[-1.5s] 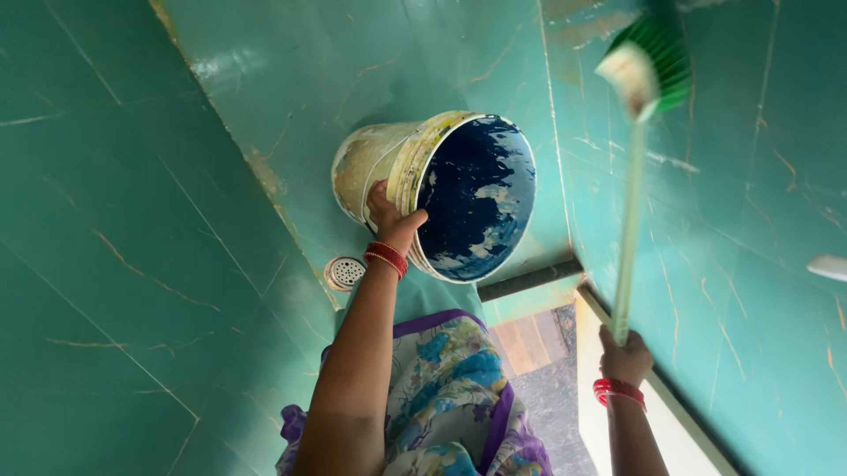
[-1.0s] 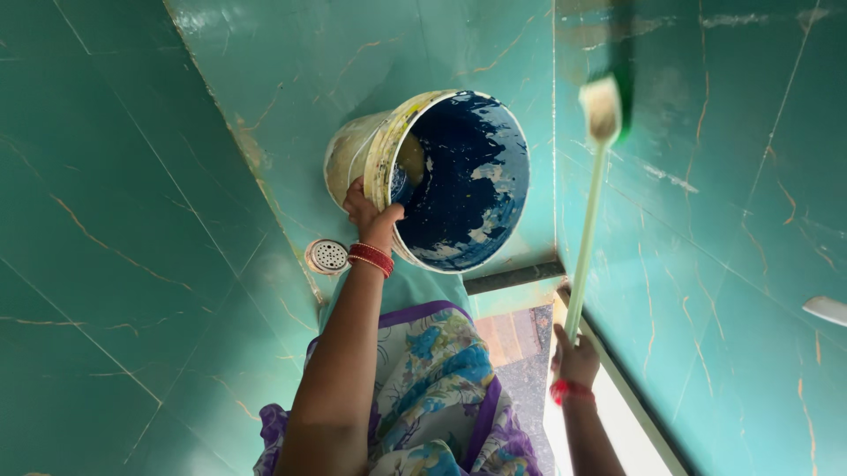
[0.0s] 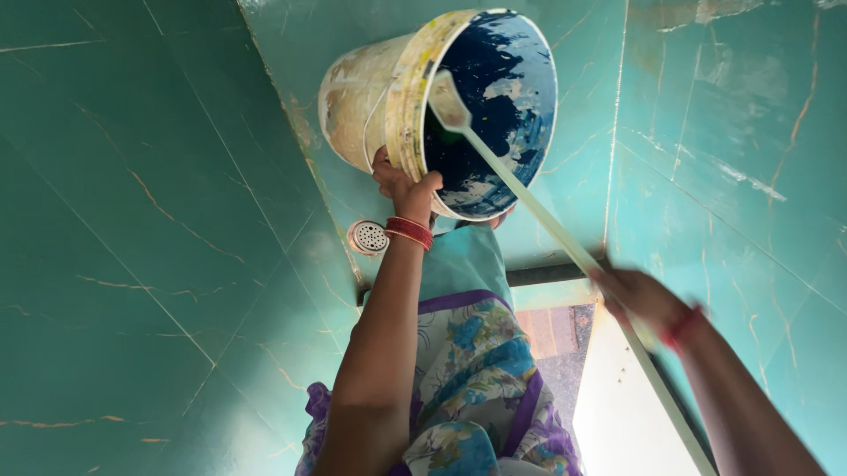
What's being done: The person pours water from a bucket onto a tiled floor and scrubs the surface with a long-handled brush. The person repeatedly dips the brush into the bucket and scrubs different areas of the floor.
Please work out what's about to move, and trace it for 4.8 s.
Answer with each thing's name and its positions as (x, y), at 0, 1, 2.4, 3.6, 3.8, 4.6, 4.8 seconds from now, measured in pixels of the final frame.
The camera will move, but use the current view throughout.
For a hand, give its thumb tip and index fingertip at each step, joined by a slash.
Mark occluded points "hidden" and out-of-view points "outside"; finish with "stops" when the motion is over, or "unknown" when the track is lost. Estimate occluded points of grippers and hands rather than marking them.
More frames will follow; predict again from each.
paint-stained bucket with blue interior: (443, 114) (441, 90) (383, 192) stops
long-handled brush with green bristles: (529, 201) (616, 215) (635, 208) (673, 215) (655, 193) (625, 191) (634, 233)
left hand: (437, 181)/(390, 151) (438, 139)/(385, 110) (638, 281)/(634, 291) (673, 280)/(670, 282) (665, 233)/(663, 239) (637, 210)/(636, 212) (647, 251)/(643, 260)
right hand: (595, 279)/(598, 303) (634, 370)/(640, 359) (584, 371)/(578, 354) (608, 359)/(601, 363) (609, 319)/(606, 334) (594, 291)/(593, 303) (604, 333)/(599, 342)

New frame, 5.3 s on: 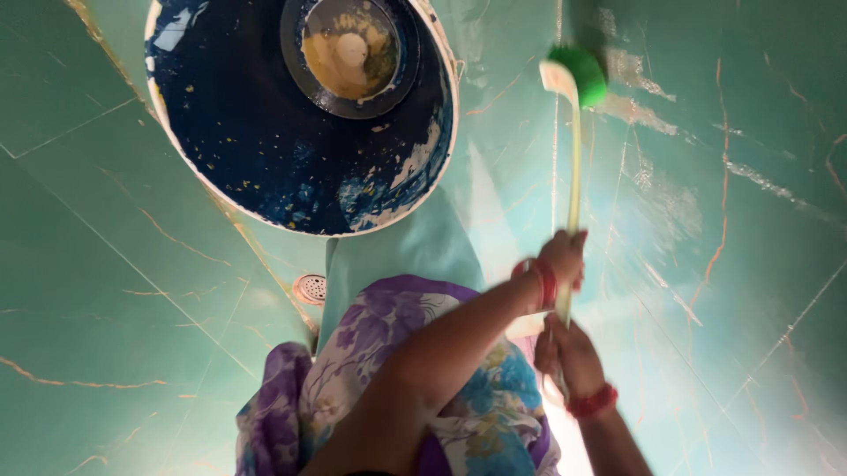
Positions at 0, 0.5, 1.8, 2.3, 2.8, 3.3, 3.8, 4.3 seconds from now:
paint-stained bucket with blue interior: (304, 103) (304, 103) (304, 103) (304, 103) (304, 103) outside (242, 118) (244, 65)
long-handled brush with green bristles: (574, 212) (579, 147) (562, 267) (539, 251) (513, 232) (494, 260) (485, 252) (439, 213)
left hand: (585, 231)/(580, 246) (595, 167)/(589, 184) (569, 282)/(565, 292) (550, 272)/(547, 289) (338, 203)/(368, 185) (285, 131)/(299, 125) (252, 135)/(254, 191) outside/(204, 98)
right hand: (555, 310)/(548, 328) (560, 256)/(563, 271) (540, 352)/(534, 368) (521, 338)/(514, 356) (491, 368)/(502, 377) (486, 359)/(495, 368) (472, 349)/(467, 352) (425, 334)/(432, 342)

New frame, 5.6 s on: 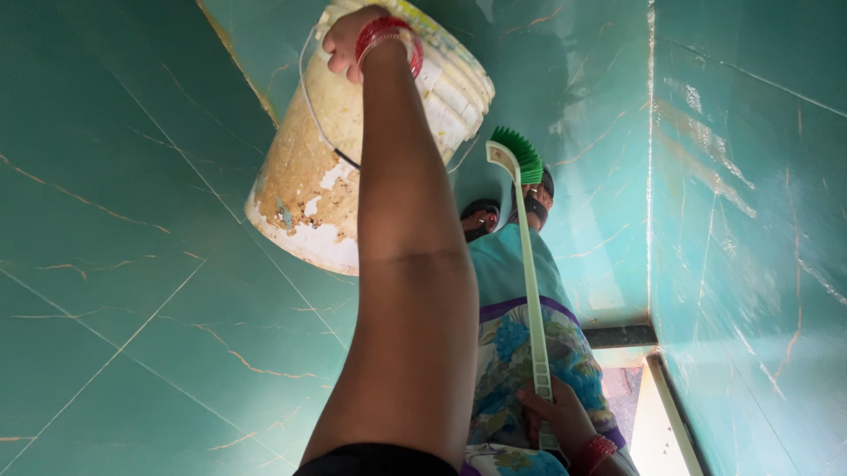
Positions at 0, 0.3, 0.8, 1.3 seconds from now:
paint-stained bucket with blue interior: (364, 139) (372, 145) (384, 100) (321, 143)
long-handled brush with green bristles: (531, 278) (523, 283) (603, 252) (616, 162)
left hand: (363, 22)/(337, 53) (366, 67)/(340, 91) (313, 150)/(320, 151) (316, 248)/(316, 237)
right hand: (523, 391)/(528, 395) (516, 390)/(520, 391) (571, 353)/(570, 341) (621, 248)/(617, 264)

